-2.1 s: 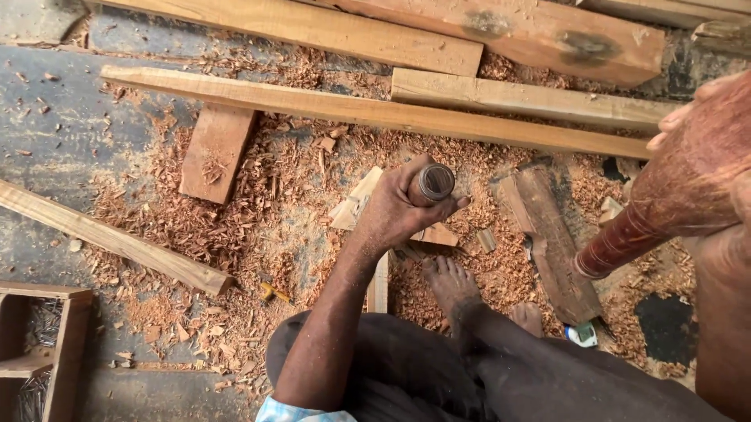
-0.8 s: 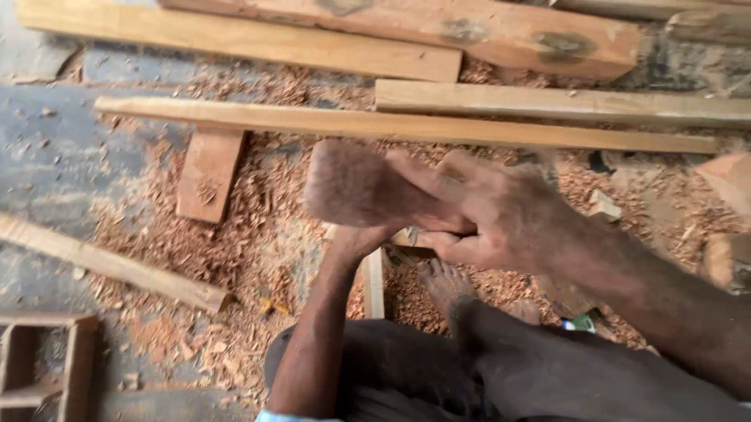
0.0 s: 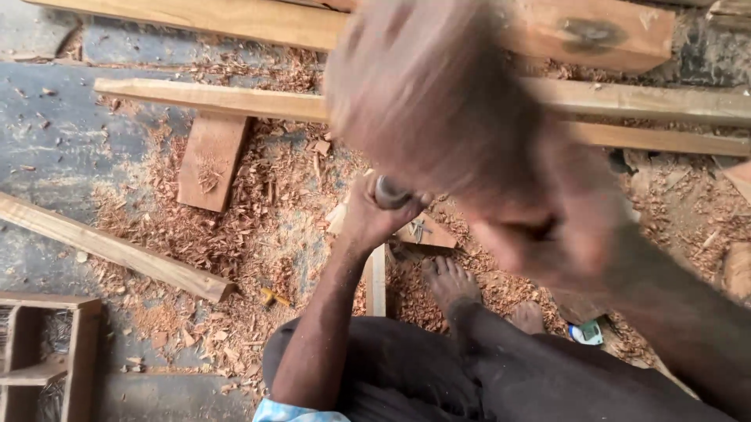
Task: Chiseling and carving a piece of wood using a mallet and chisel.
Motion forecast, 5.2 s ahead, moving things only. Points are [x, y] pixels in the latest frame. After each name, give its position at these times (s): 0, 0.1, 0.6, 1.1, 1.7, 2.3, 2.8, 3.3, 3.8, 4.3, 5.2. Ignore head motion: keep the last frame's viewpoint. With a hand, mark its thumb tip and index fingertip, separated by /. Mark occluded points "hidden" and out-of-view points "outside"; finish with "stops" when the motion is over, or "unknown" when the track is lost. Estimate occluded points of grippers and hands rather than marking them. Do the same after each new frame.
wooden mallet: [487, 158] [423, 203] [567, 126] [486, 155] [464, 132] [437, 166] [593, 155] [473, 193] [516, 150] [454, 193] [463, 184]
chisel with wooden handle: [393, 193] [396, 191] [410, 180] [391, 205] [360, 211] [387, 212] [413, 213] [392, 207] [371, 201] [359, 220] [470, 178]
left hand: [426, 200]/[415, 180] [420, 207]/[403, 172] [448, 188]/[427, 182] [428, 210]/[412, 198] [398, 200]/[387, 201] [415, 214]/[405, 211] [452, 222]/[428, 212] [433, 221]/[412, 186] [410, 186]/[397, 187] [375, 207]/[370, 200] [370, 272]/[360, 279]
right hand: [460, 220]/[465, 132] [443, 238]/[421, 161] [505, 179]/[518, 93] [475, 202]/[494, 114] [460, 190]/[499, 91] [452, 215]/[442, 137] [494, 231]/[466, 177] [468, 247]/[449, 156] [488, 203]/[489, 111] [464, 229]/[457, 160] [490, 214]/[481, 205]

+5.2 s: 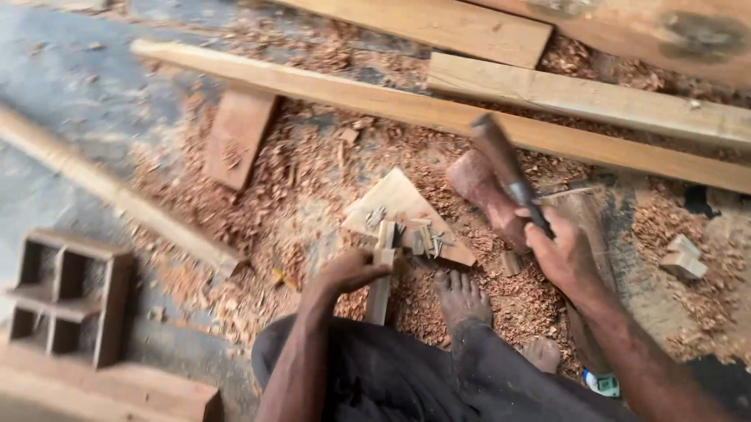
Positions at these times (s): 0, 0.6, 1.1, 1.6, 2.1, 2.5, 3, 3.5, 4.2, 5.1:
wooden mallet: [502, 211] [502, 211] [469, 177] [519, 209] [449, 250] [430, 265] [565, 299] [398, 286] [414, 304] [545, 289]
chisel with wooden handle: [515, 182] [480, 188] [319, 221] [363, 216] [362, 211] [362, 207] [362, 201] hidden hidden [387, 219]
left hand: [387, 263]/[378, 265] [385, 223]/[371, 217] [356, 193]/[338, 184] [413, 212]/[386, 201] [423, 214]/[399, 182] [410, 191]/[404, 182] [404, 199]/[384, 198] [424, 218]/[413, 205] [436, 213]/[425, 205] [429, 218]/[401, 214]
right hand: [529, 228]/[521, 215] [499, 229]/[487, 219] [459, 214]/[472, 170] [510, 241]/[528, 203] [471, 276]/[457, 194] [455, 295]/[445, 213] [512, 323]/[617, 225] [442, 301]/[433, 211] [441, 328]/[419, 236] [512, 323]/[603, 242]

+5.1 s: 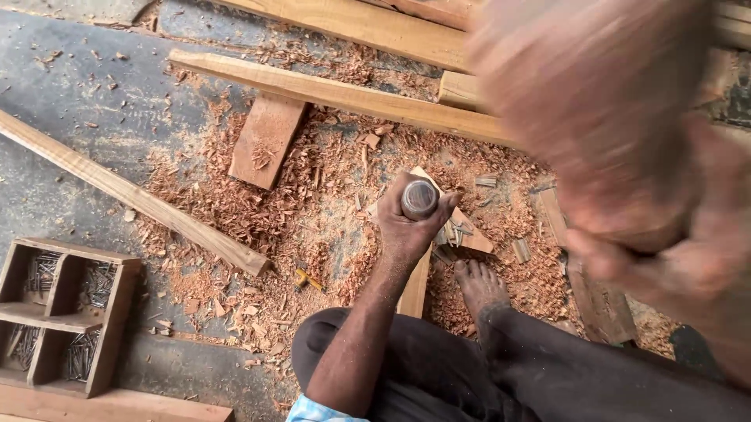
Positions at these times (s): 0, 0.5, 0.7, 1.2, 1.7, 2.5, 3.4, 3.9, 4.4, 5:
wooden mallet: [616, 164] [484, 217] [478, 215] [521, 176] [467, 210] [545, 155] [601, 172] [633, 182] [623, 168] [497, 214]
chisel with wooden handle: [419, 200] [409, 194] [405, 192] [395, 185] [385, 180] [367, 170] [464, 189] [456, 179] [448, 165] [456, 180]
left hand: [457, 196]/[432, 195] [457, 214]/[446, 199] [461, 203]/[448, 190] [435, 176]/[415, 175] [439, 198]/[427, 192] [373, 154]/[367, 157] [497, 213]/[480, 191] [491, 201]/[474, 183] [480, 173]/[463, 172] [485, 214]/[472, 182]
right hand: [575, 225]/[654, 120] [502, 284]/[495, 167] [498, 281]/[496, 176] [528, 252]/[549, 151] [499, 260]/[493, 189] [529, 232]/[571, 141] unknown

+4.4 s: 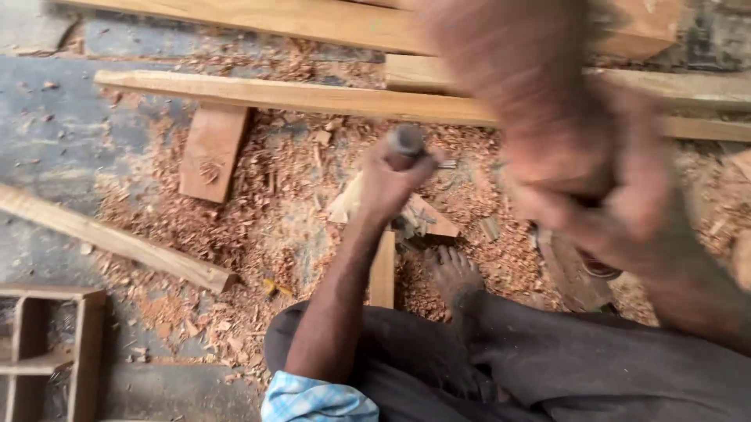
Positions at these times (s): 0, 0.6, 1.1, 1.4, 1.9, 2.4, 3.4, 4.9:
wooden mallet: [552, 129] [447, 192] [459, 173] [655, 149] [571, 144] [468, 194] [480, 193] [464, 217]
chisel with wooden handle: [402, 148] [412, 162] [421, 173] [426, 181] [405, 155] hidden hidden hidden
left hand: [435, 151]/[419, 152] [444, 192]/[429, 162] [418, 167]/[405, 164] [460, 191]/[441, 183] [445, 165]/[423, 160] [452, 212]/[437, 179] [456, 213]/[443, 192] [429, 220]/[417, 204]
right hand: [515, 198]/[556, 102] [478, 235]/[481, 167] [481, 243]/[487, 152] [541, 207]/[571, 117] [531, 218]/[546, 136] [503, 252]/[501, 187] [516, 247]/[516, 174] [494, 267]/[478, 189]

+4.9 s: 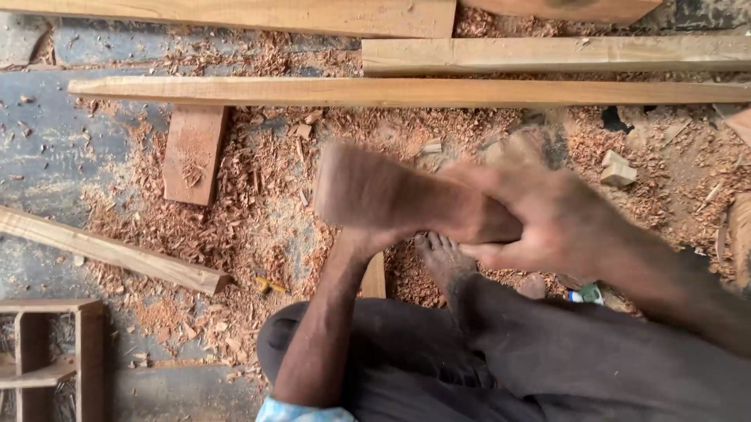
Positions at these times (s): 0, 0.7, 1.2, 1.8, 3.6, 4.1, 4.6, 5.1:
wooden mallet: [446, 207] [459, 177] [459, 177] [459, 177] [459, 177] [459, 177] [445, 186] [492, 63]
chisel with wooden handle: hidden [342, 211] [513, 161] [502, 163] [506, 141] [345, 213] [284, 208] [297, 175]
wooden bar with notched end: [374, 277] [374, 277] [363, 265] [345, 246] hidden [345, 250] stops
left hand: [415, 209]/[403, 194] [342, 201]/[355, 196] [369, 255]/[352, 252] [356, 231]/[333, 231] unknown
right hand: [476, 258]/[457, 178] [417, 246]/[406, 198] [523, 192]/[529, 183] [511, 191]/[519, 178] [511, 174]/[513, 163] [388, 229]/[366, 213] [445, 218]/[463, 175] [483, 123]/[500, 81]

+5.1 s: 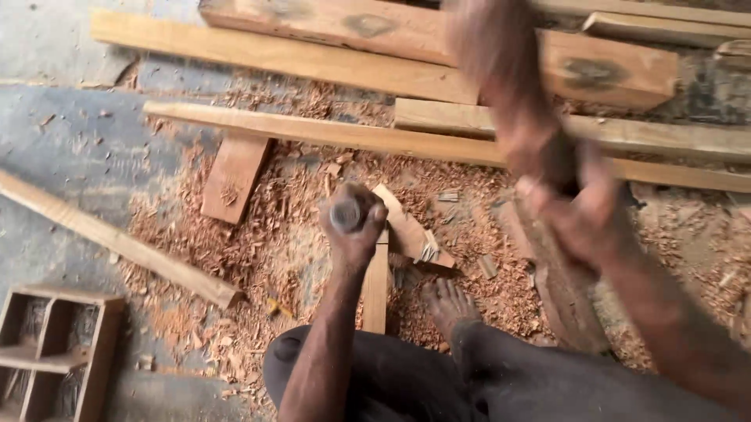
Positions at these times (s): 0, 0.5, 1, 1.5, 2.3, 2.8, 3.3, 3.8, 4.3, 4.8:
wooden mallet: [534, 141] [400, 167] [413, 164] [643, 107] [662, 121] [418, 174] [435, 167] [446, 214] [430, 207] [424, 224]
chisel with wooden handle: [350, 215] [371, 194] [346, 189] [365, 191] [372, 241] [371, 217] [342, 201] hidden hidden hidden
left hand: [381, 196]/[373, 196] [397, 192]/[382, 185] [338, 158]/[332, 159] [397, 191]/[382, 187] [410, 220]/[396, 219] [401, 206]/[387, 199] [349, 175]/[338, 177] [409, 214]/[396, 204] [368, 199]/[346, 182] [371, 199]/[365, 192]
right hand: [523, 188]/[539, 155] [440, 227]/[437, 151] [450, 235]/[452, 154] [509, 183]/[538, 108] [534, 179]/[607, 69] [452, 232]/[464, 152] [459, 233]/[476, 154] [464, 257]/[468, 177] [453, 259]/[466, 181] [458, 271]/[463, 202]

